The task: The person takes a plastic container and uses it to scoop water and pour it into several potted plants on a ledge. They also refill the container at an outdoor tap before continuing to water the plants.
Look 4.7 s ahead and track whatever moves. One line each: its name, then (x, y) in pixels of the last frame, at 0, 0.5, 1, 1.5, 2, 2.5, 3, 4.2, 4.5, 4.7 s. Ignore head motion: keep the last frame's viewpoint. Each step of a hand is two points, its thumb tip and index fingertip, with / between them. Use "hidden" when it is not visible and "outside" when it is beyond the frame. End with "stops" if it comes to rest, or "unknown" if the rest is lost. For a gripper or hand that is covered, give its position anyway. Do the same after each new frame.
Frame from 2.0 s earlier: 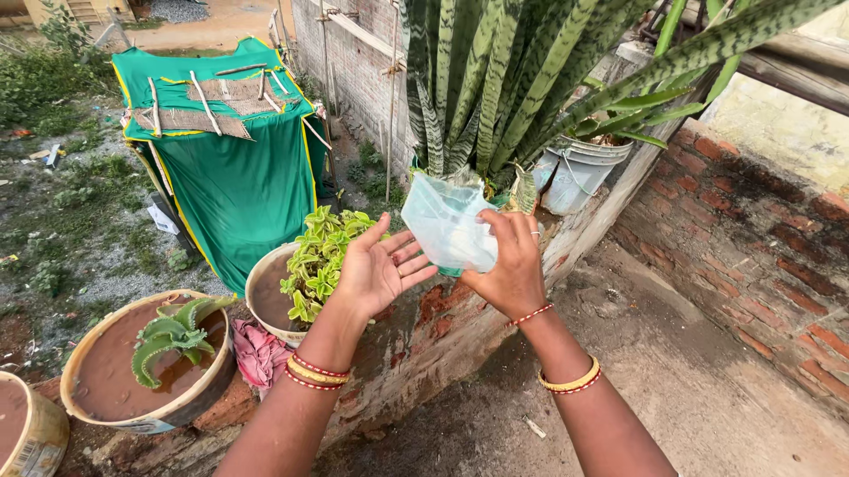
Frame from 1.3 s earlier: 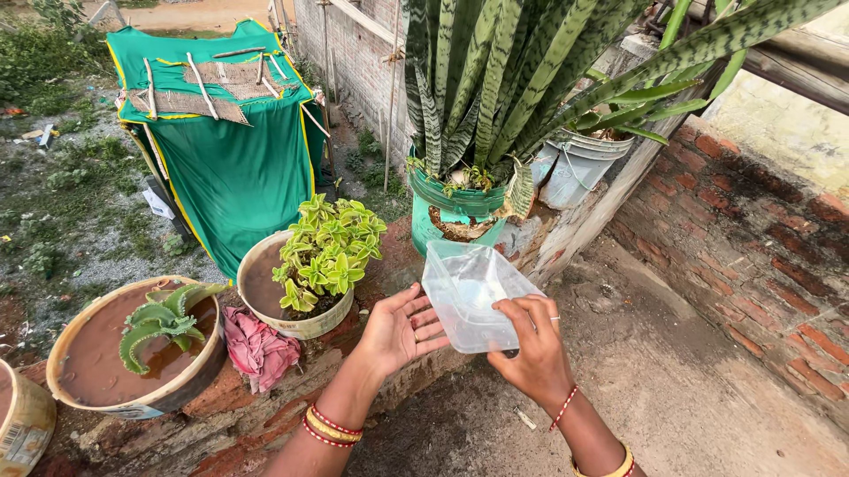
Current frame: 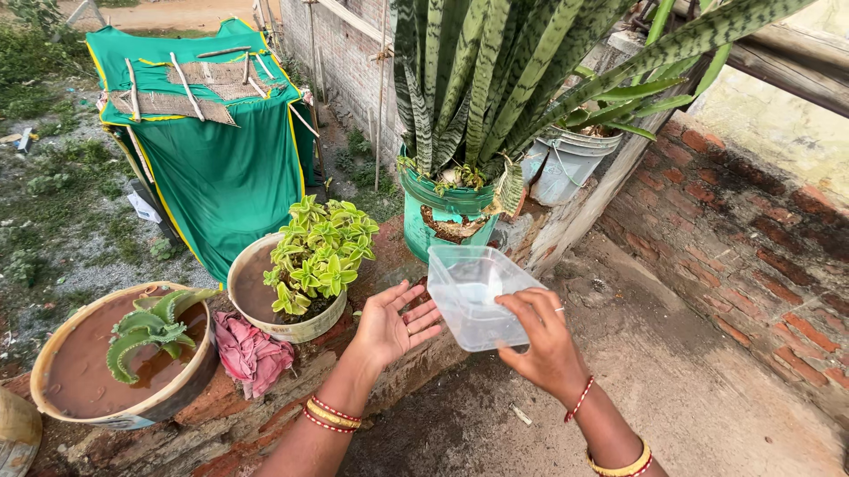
clear plastic container: (483, 295) (449, 317) (427, 305) (476, 51) (409, 145) (481, 61) (411, 280) outside outside outside
left hand: (405, 283)/(427, 288) (408, 298)/(420, 302) (336, 294)/(370, 297) (351, 302)/(367, 302) (363, 305)/(382, 302) (367, 316)/(384, 312) (351, 311)/(406, 314) outside outside outside
right hand: (497, 341)/(502, 299) (466, 379)/(468, 336) (464, 355)/(480, 287) (516, 69)/(546, 26) (443, 216)/(476, 114) (512, 94)/(557, 50) (444, 357)/(435, 325) outside outside outside

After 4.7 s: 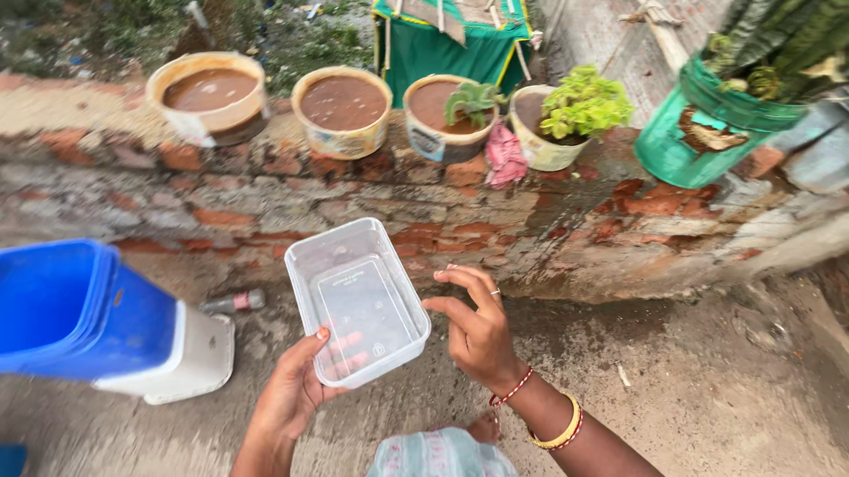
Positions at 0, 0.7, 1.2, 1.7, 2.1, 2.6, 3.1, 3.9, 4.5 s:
clear plastic container: (357, 302) outside outside outside outside outside outside outside outside
left hand: (319, 332)/(346, 330) outside outside outside outside outside outside outside outside
right hand: (456, 311)/(429, 302) (96, 406)/(65, 418) outside outside outside outside outside outside outside

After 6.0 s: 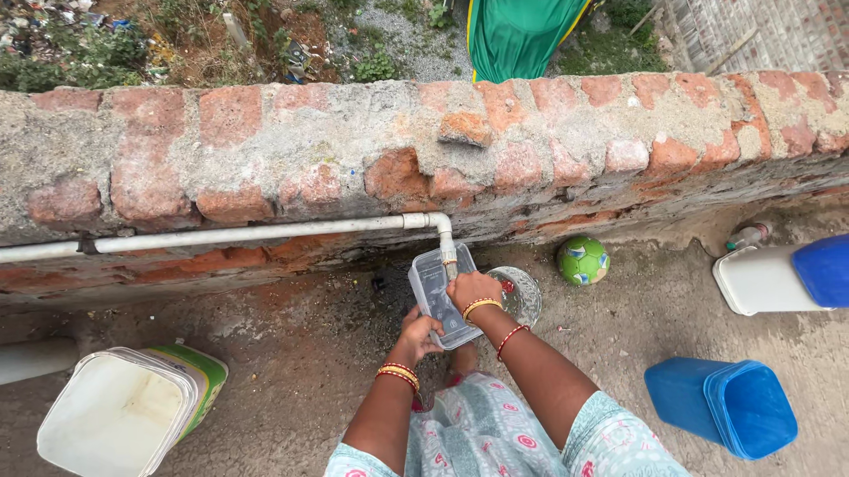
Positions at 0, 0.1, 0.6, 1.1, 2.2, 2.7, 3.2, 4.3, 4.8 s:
clear plastic container: (447, 295) (447, 295) (447, 295) (441, 293) (431, 285) stops
red tap handle: (452, 281) (451, 282) (455, 281) (450, 281) (445, 264) (437, 267) (437, 267) (454, 276) (451, 284)
left hand: (440, 330)/(431, 304) (440, 331)/(434, 306) (439, 333)/(434, 306) (437, 331)/(433, 301) (426, 327)/(423, 295) (425, 326)/(421, 297) (421, 331)/(415, 302) (428, 324)/(422, 299) (426, 324)/(421, 299)
right hand: (450, 284)/(463, 292) (450, 283)/(462, 291) (453, 282)/(465, 290) (448, 279)/(460, 288) (441, 264)/(456, 274) (455, 268)/(468, 270) (446, 290)/(450, 288) (454, 304)/(445, 281) (457, 297)/(451, 286)

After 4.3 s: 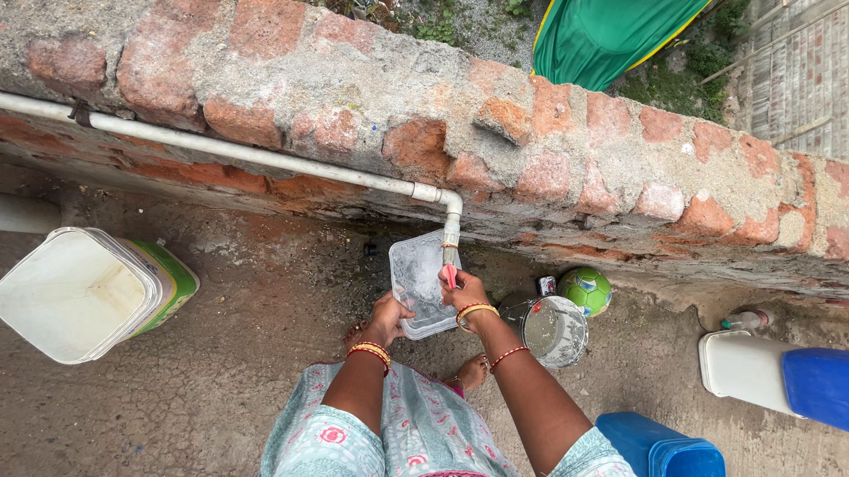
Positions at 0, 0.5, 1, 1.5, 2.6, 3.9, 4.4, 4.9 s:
clear plastic container: (426, 284) (422, 281) (423, 279) (424, 281) (396, 296) (525, 436) outside outside
red tap handle: (450, 276) (445, 283) (442, 284) (442, 275) (486, 290) (429, 304) (429, 304) hidden
left hand: (410, 314)/(411, 287) (407, 314)/(410, 287) (406, 298)/(403, 282) (407, 299)/(405, 284) (377, 322)/(371, 303) (481, 437)/(485, 413) outside outside
right hand: (441, 302)/(439, 277) (446, 298)/(443, 284) (440, 299)/(450, 289) (439, 290)/(443, 285) (493, 296)/(492, 280) outside/(512, 455) outside outside

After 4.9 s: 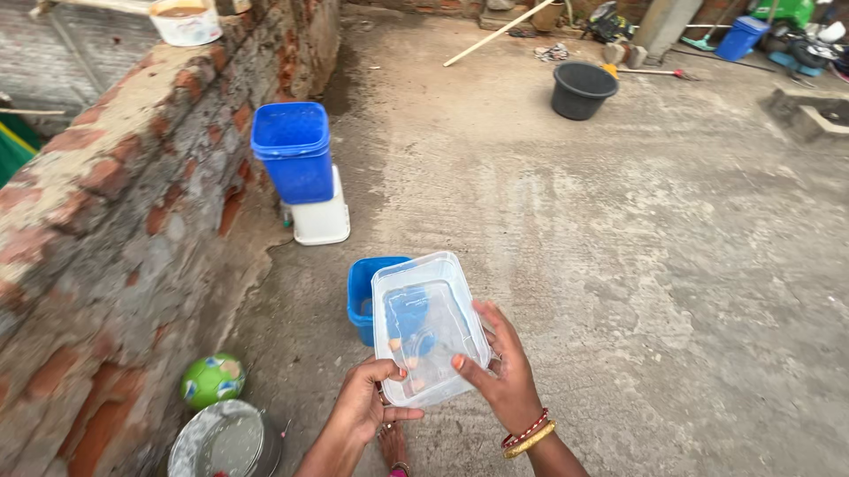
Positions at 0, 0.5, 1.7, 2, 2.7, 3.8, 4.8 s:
clear plastic container: (428, 329) (485, 197) (451, 49) (437, 14) outside outside outside
left hand: (396, 368)/(409, 363) (455, 212)/(459, 212) (441, 48)/(438, 68) (430, 13)/(428, 31) outside outside outside
right hand: (448, 365)/(469, 310) (506, 200)/(517, 193) (477, 55)/(468, 44) (462, 22)/(451, 13) outside outside outside

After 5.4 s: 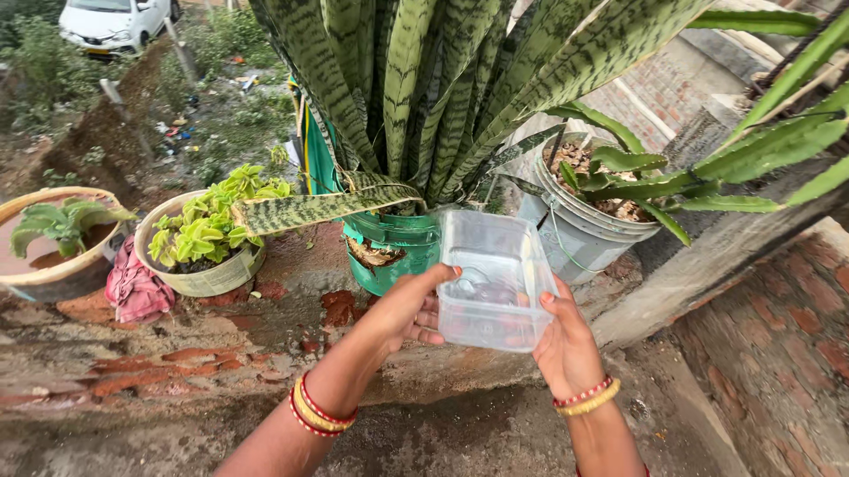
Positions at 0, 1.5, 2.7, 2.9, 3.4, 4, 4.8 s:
clear plastic container: (494, 281) (492, 297) (501, 226) (517, 256) (521, 331) (529, 239) (482, 222)
left hand: (452, 274)/(454, 296) (443, 293)/(455, 301) (412, 230)/(431, 247) (411, 259)/(429, 266) (414, 291)/(433, 294) (440, 284)/(455, 286) (426, 269)/(436, 266)
right hand: (551, 296)/(538, 268) (493, 369)/(564, 297) (510, 257)/(531, 203) (528, 291)/(556, 245) (546, 366)/(536, 299) (537, 267)/(572, 213) (519, 236)/(489, 184)

